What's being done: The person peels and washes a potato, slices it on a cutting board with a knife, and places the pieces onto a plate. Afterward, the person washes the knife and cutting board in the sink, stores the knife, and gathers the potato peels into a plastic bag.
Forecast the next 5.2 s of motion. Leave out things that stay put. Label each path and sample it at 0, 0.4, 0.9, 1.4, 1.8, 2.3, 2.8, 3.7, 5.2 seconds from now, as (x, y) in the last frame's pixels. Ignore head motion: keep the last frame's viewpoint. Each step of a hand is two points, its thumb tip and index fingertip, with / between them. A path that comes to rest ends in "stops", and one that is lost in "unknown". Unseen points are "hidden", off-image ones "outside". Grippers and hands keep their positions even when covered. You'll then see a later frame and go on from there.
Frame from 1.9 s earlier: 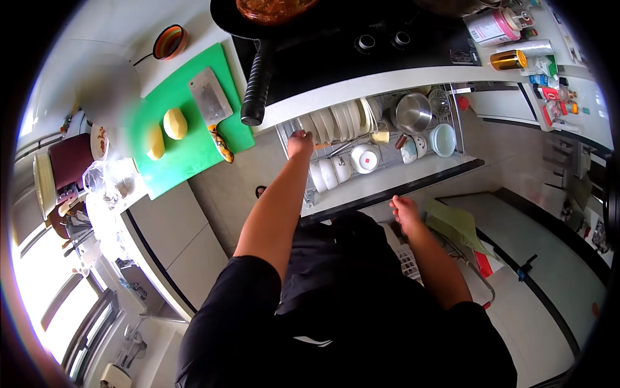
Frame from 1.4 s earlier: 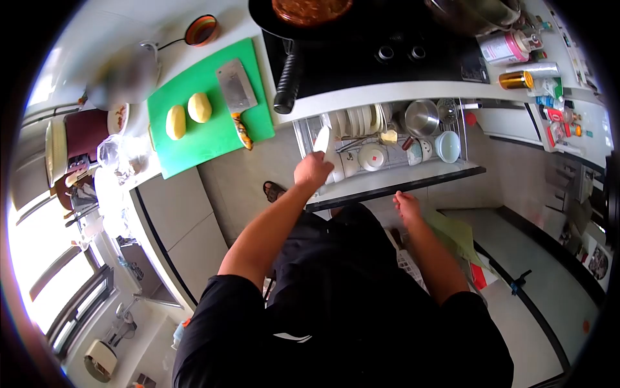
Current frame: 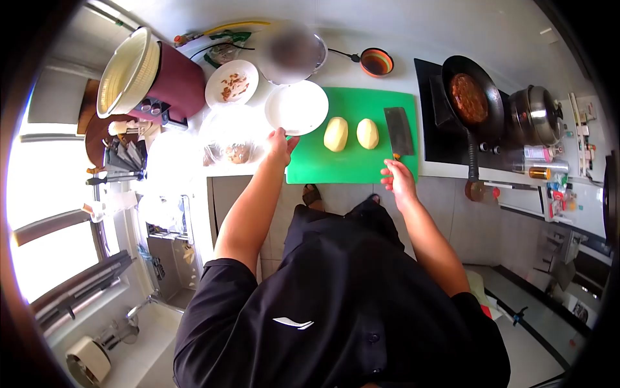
cleaver with orange handle: (399, 134) (399, 134) (406, 135) (403, 131) (398, 133) (398, 141) (390, 147) (395, 129) (389, 131)
peeled potato: (367, 134) (367, 134) (377, 133) (384, 133) (385, 132) (385, 133) (386, 133) (387, 134) (382, 132)
left hand: (283, 129)/(285, 129) (286, 136)/(283, 138) (382, 138)/(366, 121) (384, 134)/(381, 123) (388, 134)/(384, 128) (389, 135)/(373, 123) (385, 136)/(372, 124) (388, 137)/(378, 125) (383, 138)/(374, 127)
right hand: (388, 160)/(383, 161) (394, 160)/(407, 155) (410, 158)/(409, 165) (413, 153)/(409, 163) (409, 156)/(405, 165) (406, 163)/(402, 172) (395, 151)/(393, 159) (409, 149)/(403, 164) (400, 151)/(393, 165)

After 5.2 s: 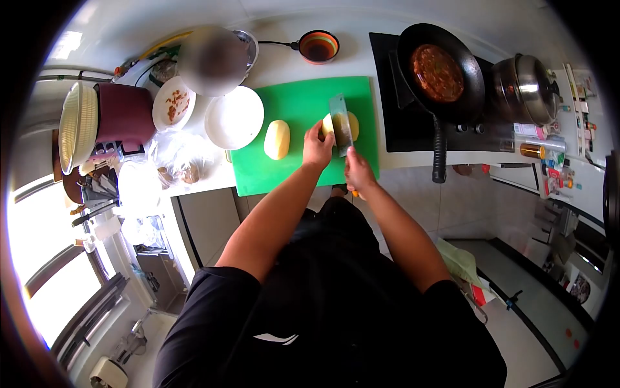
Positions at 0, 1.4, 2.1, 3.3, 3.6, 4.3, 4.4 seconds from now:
cleaver with orange handle: (341, 124) (335, 130) (325, 134) (332, 130) (331, 139) (328, 126) (328, 127)
peeled potato: (330, 127) (321, 132) (319, 134) stops
left hand: (332, 134)/(322, 122) (319, 143)/(314, 123) (319, 144)/(316, 127) (318, 146)/(314, 129) (314, 144)/(315, 129) (316, 143)/(309, 132) (315, 144)/(309, 134)
right hand: (350, 149)/(345, 164) (343, 159)/(344, 167) (335, 160)/(340, 165) (340, 156)/(341, 165) (345, 166)/(348, 176) (337, 152)/(338, 162) (336, 156)/(339, 167)

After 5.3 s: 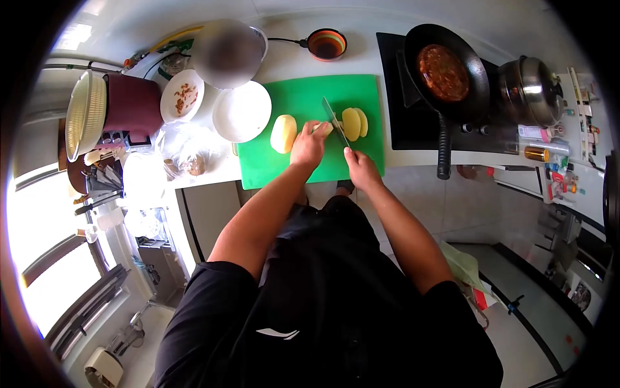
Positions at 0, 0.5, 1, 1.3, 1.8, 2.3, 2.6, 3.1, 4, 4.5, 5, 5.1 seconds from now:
cleaver with orange handle: (336, 123) (332, 125) (336, 119) (332, 122) (337, 119) (332, 125) (334, 118) (334, 121) (313, 126) (260, 115) (279, 123) (304, 128)
peeled potato: (323, 128) (322, 128) (323, 129) (322, 128) (325, 128) (323, 128) (325, 130) (323, 133) (327, 140) (311, 140) stops
left hand: (324, 139)/(322, 123) (320, 137)/(317, 124) (321, 136)/(315, 132) (321, 135)/(317, 128) (324, 137)/(323, 124) (320, 136)/(318, 126) (327, 137)/(325, 124) (322, 136)/(317, 129) (319, 142)/(314, 134) (238, 123)/(232, 113) (234, 111)/(230, 101) (253, 111)/(248, 98)
right hand: (346, 149)/(348, 159) (341, 150)/(341, 162) (343, 147)/(342, 162) (339, 149)/(340, 162) (346, 146)/(345, 160) (343, 149)/(346, 160) (344, 142)/(343, 159) (343, 147)/(344, 163) (323, 157)/(332, 162) (279, 142)/(290, 135) (302, 152)/(314, 149) (324, 160)/(334, 159)

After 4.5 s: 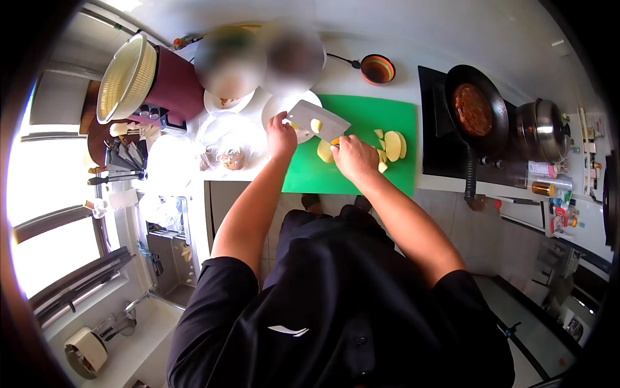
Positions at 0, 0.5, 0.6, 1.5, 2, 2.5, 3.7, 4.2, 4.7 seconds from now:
cleaver with orange handle: (320, 121) (337, 133) (358, 141) (405, 187) (376, 181) (333, 140) (389, 149) (383, 151) (380, 148)
peeled potato: (381, 155) (381, 155) (381, 155) (384, 160) (381, 165) (320, 130) (293, 117) stops
thick potato slice: (392, 145) (392, 145) (392, 145) (392, 145) (392, 145) (392, 145) (374, 143) stops
left hand: (290, 126)/(286, 115) (290, 113)/(288, 103) (310, 117)/(308, 104) (374, 169)/(379, 155) (382, 167)/(383, 160) (319, 119)/(317, 116) (372, 147)/(363, 147) stops
right hand: (334, 149)/(344, 146) (356, 162)/(364, 162) (373, 173)/(380, 173) (412, 211)/(399, 224) (380, 200)/(368, 213) (342, 161)/(337, 182) (393, 176)/(389, 187) (390, 175)/(386, 187) (387, 174)/(384, 185)

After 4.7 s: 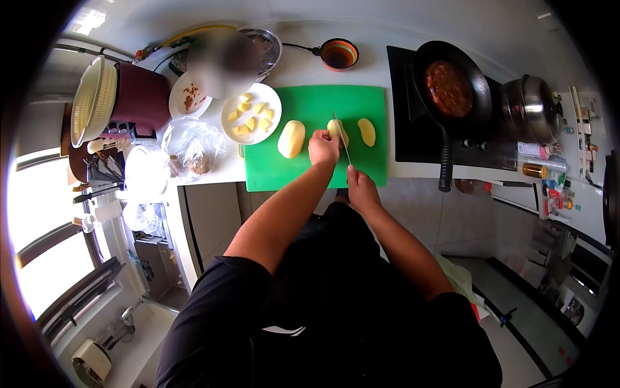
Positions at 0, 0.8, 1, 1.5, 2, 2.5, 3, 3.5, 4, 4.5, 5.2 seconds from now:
cleaver with orange handle: (342, 139) (363, 132) (360, 137) (351, 135) (343, 136) (343, 128) (337, 134) (331, 136) (328, 133) (369, 140) (340, 163)
left hand: (336, 135)/(329, 136) (342, 138)/(331, 127) (341, 143)/(336, 123) (329, 148)/(329, 128) (325, 147)/(327, 132) (328, 146)/(328, 129) (324, 148)/(324, 132) (321, 148)/(316, 135) (321, 147)/(318, 136) (341, 140)/(339, 127) (332, 127)/(329, 123)
right hand: (350, 166)/(350, 178) (368, 163)/(361, 180) (368, 165)/(363, 178) (357, 158)/(354, 169) (348, 162)/(345, 170) (350, 156)/(348, 172) (342, 161)/(341, 171) (340, 165)/(339, 177) (333, 160)/(333, 167) (365, 168)/(361, 180) (338, 170)/(336, 182)

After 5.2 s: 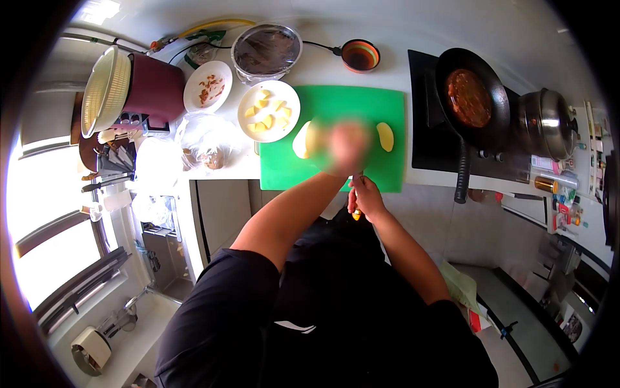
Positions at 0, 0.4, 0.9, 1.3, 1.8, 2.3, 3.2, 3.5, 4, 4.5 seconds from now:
cleaver with orange handle: (357, 167) (298, 128) (418, 147) (425, 152) (358, 138) (355, 138) (367, 141) (389, 137) (382, 132) (373, 133)
potato end slice: (386, 137) (386, 137) (387, 140) (379, 124) (352, 136) (353, 135) (361, 135) (362, 133) (363, 134) (358, 135)
left hand: (351, 129)/(348, 126) (284, 110)/(278, 101) (372, 145)/(388, 132) (386, 142)/(384, 130) (350, 137)/(342, 131) (349, 137)/(343, 134) (351, 135)/(348, 127) (371, 142)/(355, 132) (356, 143)/(361, 128) (353, 144)/(351, 130)
right hand: (355, 174)/(352, 186) (308, 150)/(307, 166) (413, 178)/(404, 192) (420, 184)/(412, 198) (369, 167)/(368, 178) (365, 164)/(367, 172) (380, 169)/(378, 180) (395, 166)/(387, 185) (392, 159)/(389, 177) (383, 160)/(381, 179)

